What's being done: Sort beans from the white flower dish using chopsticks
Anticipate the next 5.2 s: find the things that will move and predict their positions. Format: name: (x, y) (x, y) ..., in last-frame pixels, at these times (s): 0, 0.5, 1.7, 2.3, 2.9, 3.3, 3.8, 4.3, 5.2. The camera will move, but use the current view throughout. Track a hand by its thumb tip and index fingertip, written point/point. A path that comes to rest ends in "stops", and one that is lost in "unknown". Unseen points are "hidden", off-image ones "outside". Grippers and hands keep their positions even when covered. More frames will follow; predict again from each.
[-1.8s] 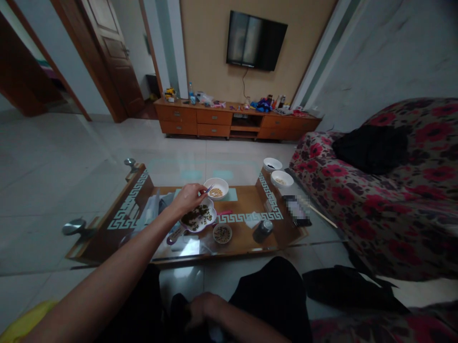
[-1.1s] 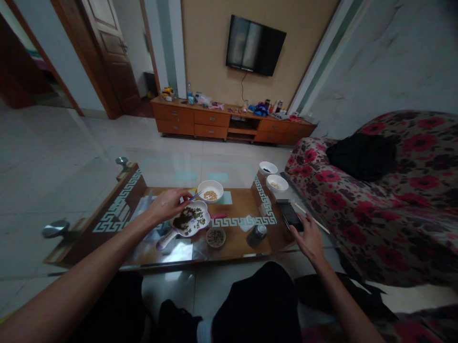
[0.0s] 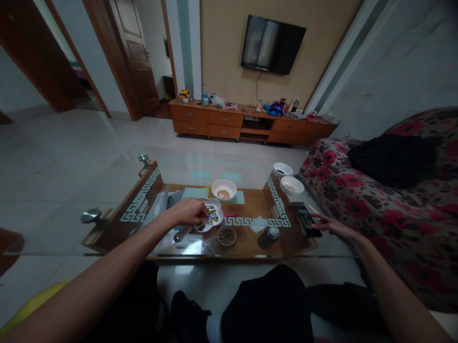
blue tweezers: (205, 213) (206, 215) (215, 191) (209, 208) (205, 218) (205, 217) (211, 190) (203, 184) (203, 189)
left hand: (201, 219)/(207, 218) (200, 219)/(207, 219) (210, 193)/(216, 193) (203, 210)/(209, 208) (200, 220)/(207, 220) (200, 219)/(208, 219) (209, 191)/(212, 190) (201, 188)/(202, 183) (199, 194)/(204, 187)

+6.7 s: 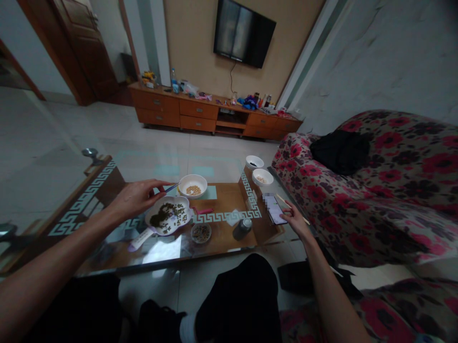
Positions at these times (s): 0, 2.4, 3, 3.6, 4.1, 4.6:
blue tweezers: (170, 188) (162, 200) (170, 212) (172, 216) (172, 216) (179, 184)
left hand: (163, 194)/(171, 186) (158, 203)/(164, 202) (168, 220)/(172, 223) (166, 222)/(175, 223) (167, 221)/(174, 223) (177, 188)/(182, 183)

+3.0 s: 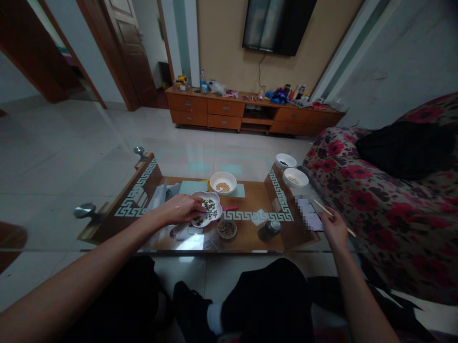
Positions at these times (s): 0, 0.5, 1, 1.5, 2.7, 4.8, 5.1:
blue tweezers: (203, 206) (204, 209) (204, 209) (210, 180) (201, 211) (210, 184) (205, 183)
left hand: (200, 213)/(204, 216) (199, 214)/(206, 216) (199, 214)/(205, 216) (209, 184)/(212, 179) (193, 214)/(202, 215) (205, 185)/(211, 184) (201, 184)/(206, 181)

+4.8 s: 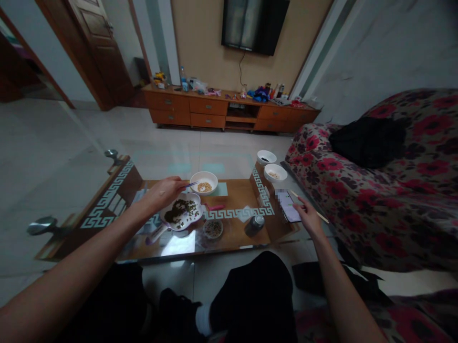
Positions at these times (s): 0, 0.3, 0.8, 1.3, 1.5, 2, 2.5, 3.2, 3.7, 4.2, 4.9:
blue tweezers: (189, 185) (184, 184) (179, 184) stops
left hand: (183, 187)/(191, 185) (179, 186)/(185, 183) (174, 188)/(180, 184) stops

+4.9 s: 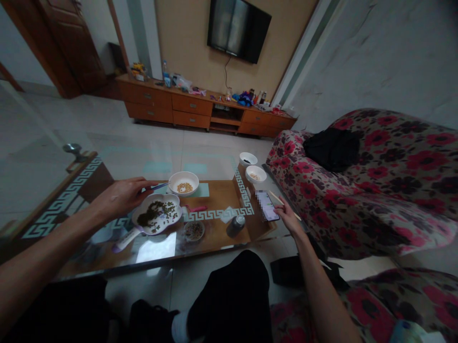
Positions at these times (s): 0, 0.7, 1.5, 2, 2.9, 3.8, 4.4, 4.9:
blue tweezers: (157, 186) (155, 186) (155, 185) (147, 183) (106, 185) (128, 187) (159, 184) (165, 189)
left hand: (151, 189)/(157, 185) (149, 190)/(155, 185) (147, 189)/(155, 185) (141, 187)/(151, 182) (93, 194)/(104, 189) (117, 194)/(127, 186) (151, 191)/(158, 182) (157, 197)/(160, 189)

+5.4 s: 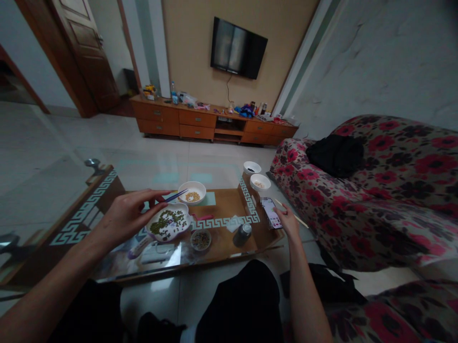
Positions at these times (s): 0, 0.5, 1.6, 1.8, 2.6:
blue tweezers: (174, 196) (165, 195) (149, 195) (152, 195) (162, 194)
left hand: (166, 203)/(169, 196) (157, 204)/(163, 191) (140, 203)/(147, 193) unknown
right hand: (274, 208)/(282, 205) (275, 207)/(278, 207) (282, 222)/(279, 207) (280, 218)/(280, 207) (281, 216)/(278, 209)

